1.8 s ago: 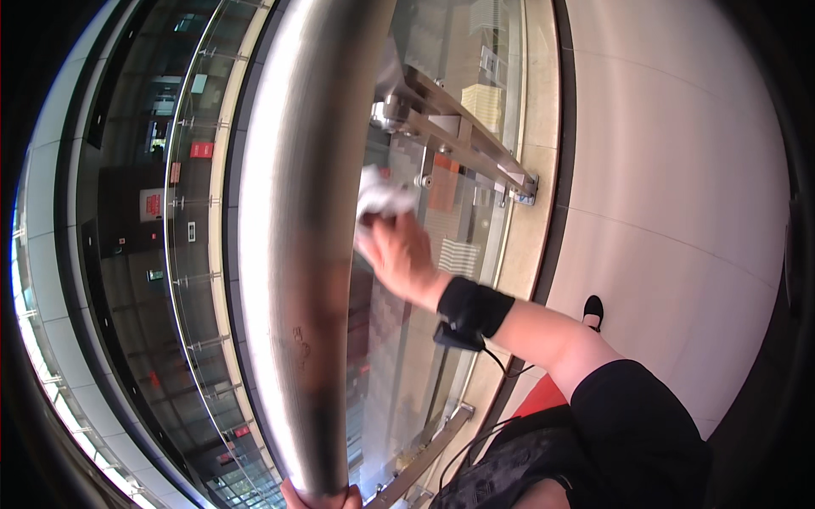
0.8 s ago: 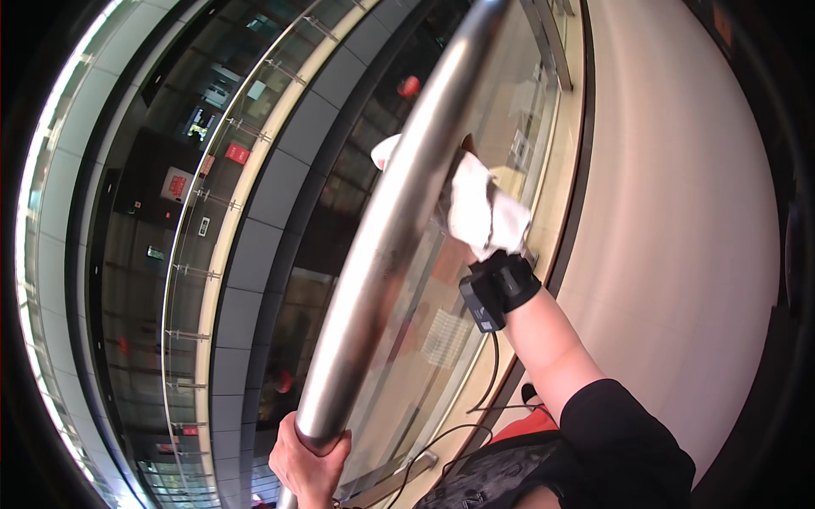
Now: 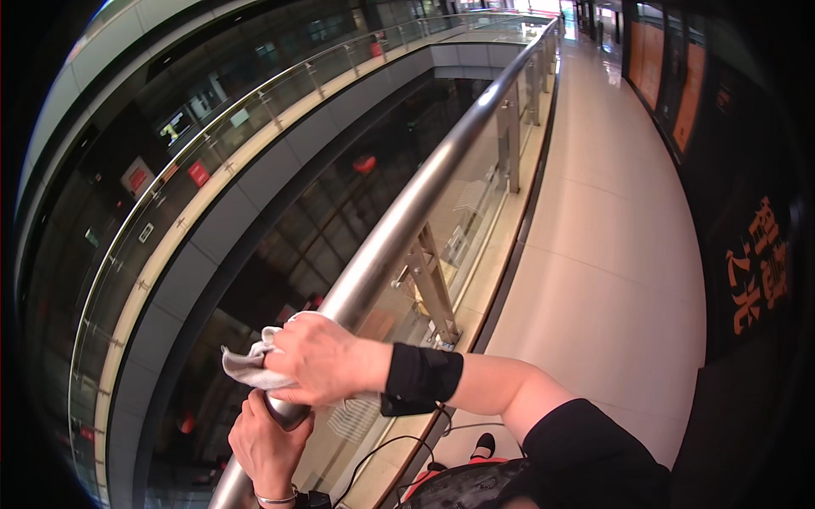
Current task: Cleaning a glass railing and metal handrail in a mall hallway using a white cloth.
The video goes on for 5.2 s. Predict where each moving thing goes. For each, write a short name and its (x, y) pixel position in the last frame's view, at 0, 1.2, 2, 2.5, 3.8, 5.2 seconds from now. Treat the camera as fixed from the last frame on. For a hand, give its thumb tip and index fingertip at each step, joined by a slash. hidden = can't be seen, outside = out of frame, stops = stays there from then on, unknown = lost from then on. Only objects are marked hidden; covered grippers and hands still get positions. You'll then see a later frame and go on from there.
white cleaning cloth: (264, 358) (214, 446) (301, 445) (307, 490) (371, 318) (375, 375)
left hand: (304, 414)/(265, 395) (252, 507)/(214, 488) outside/(212, 495) outside (387, 335)/(394, 321) (381, 395)/(386, 390)
right hand: (277, 380)/(287, 357) (229, 463)/(238, 453) (305, 414)/(298, 405) (285, 467)/(298, 476) (474, 504)/(474, 507) (464, 500)/(459, 504)

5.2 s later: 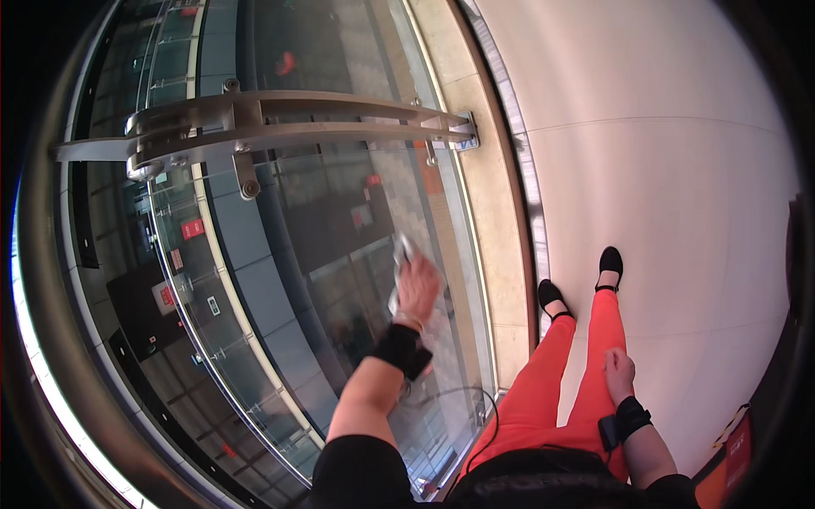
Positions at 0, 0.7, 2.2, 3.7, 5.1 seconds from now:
white cleaning cloth: (404, 263) (385, 180) (403, 233) (344, 267) (369, 397)
left hand: (430, 282)/(431, 269) (405, 188)/(403, 178) (415, 235)/(413, 225) (368, 268)/(363, 251) (380, 403)/(374, 386)
right hand: (610, 349)/(607, 354) (593, 341)/(590, 344) (602, 343)/(601, 345) (619, 338)/(619, 343) (604, 344)/(603, 347)

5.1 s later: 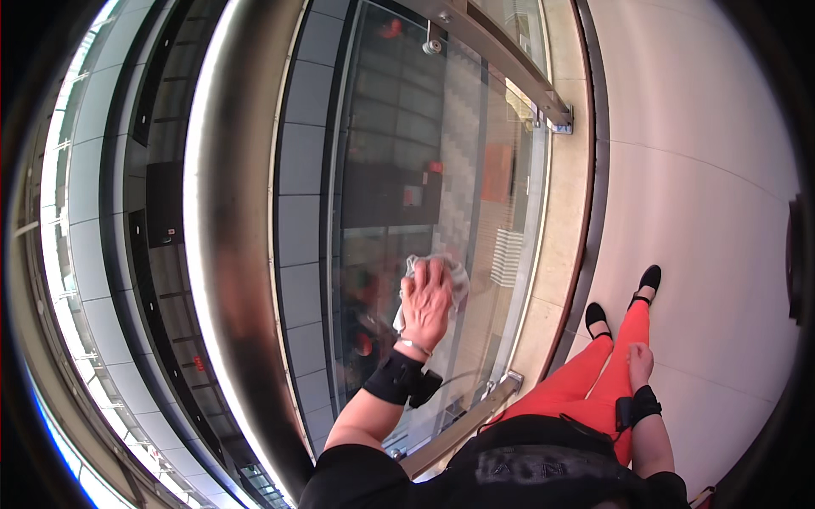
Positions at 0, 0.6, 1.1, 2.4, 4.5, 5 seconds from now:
white cleaning cloth: (434, 277) (384, 291) (409, 319) (473, 199) (508, 272) (508, 226)
left hand: (443, 288)/(445, 267) (382, 306)/(381, 277) (409, 337)/(408, 309) (484, 205)/(483, 192) (516, 262)/(519, 248) (514, 232)/(521, 218)
right hand: (632, 342)/(630, 346) (631, 336)/(628, 341) (634, 339)/(632, 343) (625, 356)/(623, 361) (636, 341)/(631, 340) (621, 349)/(616, 347)

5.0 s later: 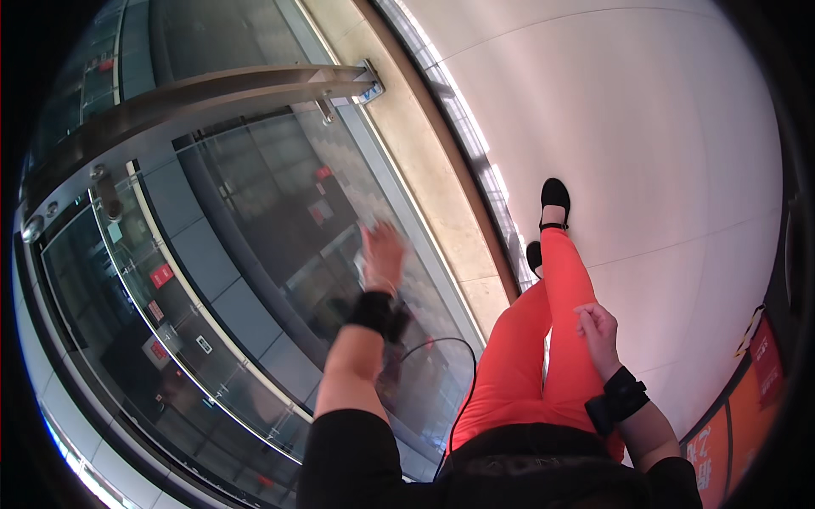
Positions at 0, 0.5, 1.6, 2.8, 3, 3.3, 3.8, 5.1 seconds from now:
white cleaning cloth: (379, 246) (330, 234) (273, 256) (312, 443) (364, 432) (343, 359) (339, 318) (402, 251)
left hand: (390, 247)/(387, 227) (363, 240)/(357, 220) (294, 277)/(283, 252) (328, 454)/(308, 438) (375, 438)/(360, 418) (360, 375)/(343, 352) (350, 328)/(337, 305) (412, 260)/(409, 243)
right hand: (583, 310)/(577, 311) (576, 312)/(571, 314) (580, 328)/(575, 328) (573, 335)/(568, 337) (584, 337)/(580, 341) (580, 339)/(576, 343) (574, 346)/(569, 349) (585, 354)/(579, 354)

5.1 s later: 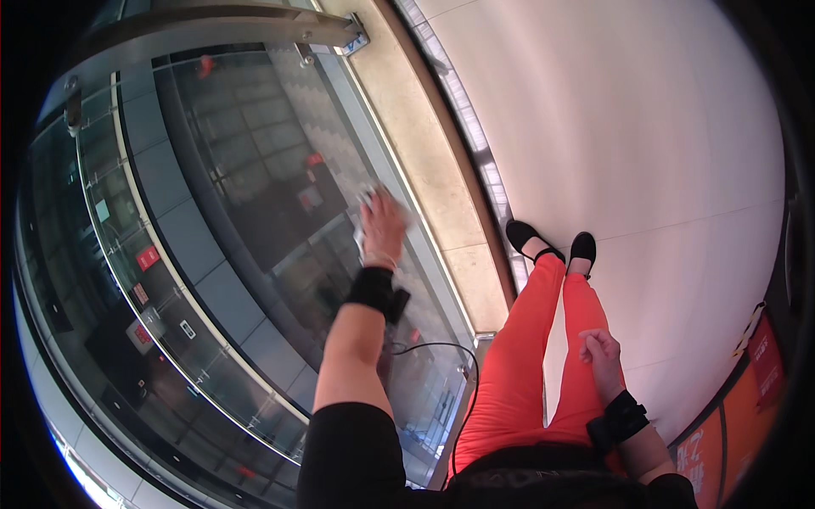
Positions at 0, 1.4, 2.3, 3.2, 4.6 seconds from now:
white cleaning cloth: (378, 211) (426, 321) (368, 247) (535, 388) outside
left hand: (389, 222)/(387, 203) (432, 323)/(431, 301) (383, 261)/(377, 236) (538, 400)/(538, 382) outside
right hand: (589, 335)/(581, 335) (586, 344)/(579, 345) (602, 353)/(598, 356) (546, 398)/(545, 356) outside

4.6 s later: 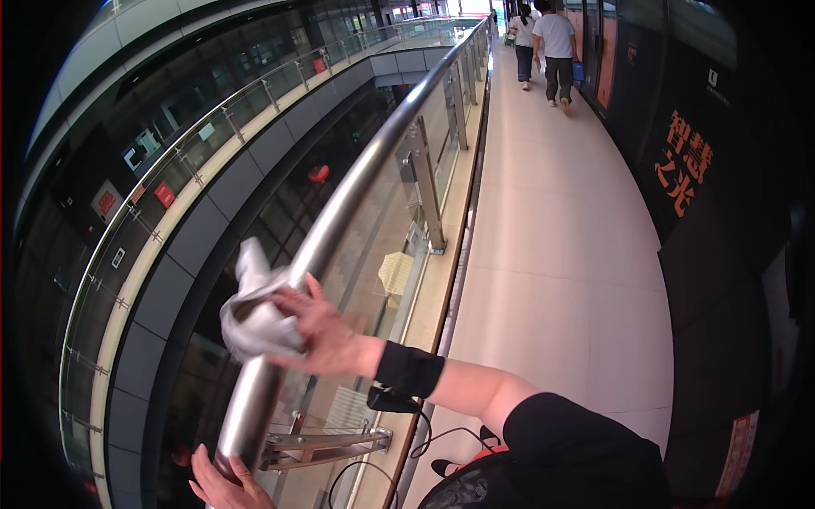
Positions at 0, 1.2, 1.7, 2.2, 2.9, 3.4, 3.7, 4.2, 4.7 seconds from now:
white cleaning cloth: (259, 312) (256, 353) (372, 177) (419, 121) (347, 173) (282, 301) (390, 143) (361, 235) (340, 285)
left hand: (229, 456)/(203, 445) (238, 438)/(209, 429) (240, 392)/(229, 395) (249, 400)/(234, 399) (242, 387)/(238, 396) (284, 382)/(217, 354) (285, 390)/(241, 370) (277, 393)/(244, 376) (273, 405)/(235, 380)
right hand: (277, 346)/(266, 315) (269, 356)/(262, 336) (349, 203)/(376, 169) (409, 116)/(409, 119) (349, 168)/(359, 170) (293, 301)/(284, 285) (390, 163)/(405, 152) (352, 234)/(360, 220) (341, 296)/(331, 276)

